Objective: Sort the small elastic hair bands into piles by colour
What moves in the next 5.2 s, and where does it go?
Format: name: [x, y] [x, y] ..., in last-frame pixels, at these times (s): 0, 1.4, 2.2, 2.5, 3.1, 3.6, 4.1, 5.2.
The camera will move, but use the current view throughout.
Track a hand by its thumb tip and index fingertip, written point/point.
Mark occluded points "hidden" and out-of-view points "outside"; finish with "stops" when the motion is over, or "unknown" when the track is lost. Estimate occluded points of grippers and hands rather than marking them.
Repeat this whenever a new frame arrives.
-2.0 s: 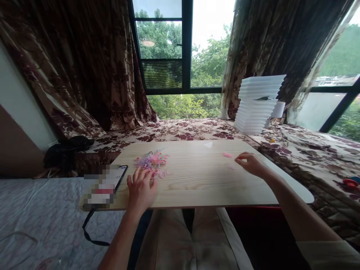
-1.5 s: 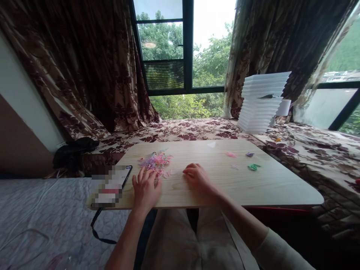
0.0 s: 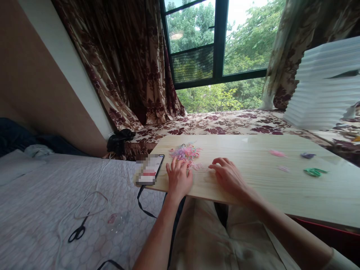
small pink elastic hair band: [199, 167] [197, 166] [203, 169] [214, 170] [216, 170] [222, 171] [282, 152] hidden
right hand: [217, 170]/[207, 168] [212, 168]/[196, 166] [219, 171]/[201, 168] [230, 173]/[213, 171] [217, 169]/[215, 171] [223, 167]/[222, 172] [283, 150]/[283, 155] [217, 160]/[212, 160]

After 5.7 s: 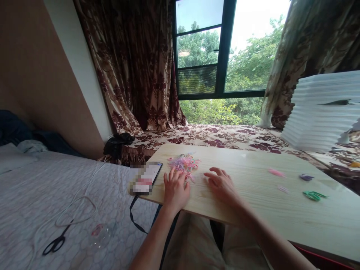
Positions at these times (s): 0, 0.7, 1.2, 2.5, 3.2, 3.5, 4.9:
small pink elastic hair band: [205, 176] [206, 177] [209, 178] [213, 178] [276, 176] hidden hidden
right hand: [210, 178]/[203, 174] [219, 182]/[207, 177] [219, 181]/[208, 176] [214, 176]/[212, 180] [275, 176]/[273, 178] [286, 172]/[286, 175] [217, 182]/[204, 177]

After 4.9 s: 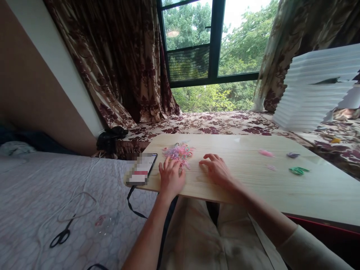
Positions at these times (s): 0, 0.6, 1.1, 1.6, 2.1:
small pale pink elastic hair band: [200, 164] [204, 164] [204, 163] [212, 164] [210, 165]
right hand: [211, 167]/[199, 164] [211, 165]/[202, 162] [206, 162]/[203, 162] [212, 162]/[211, 164] [211, 163]/[209, 166]

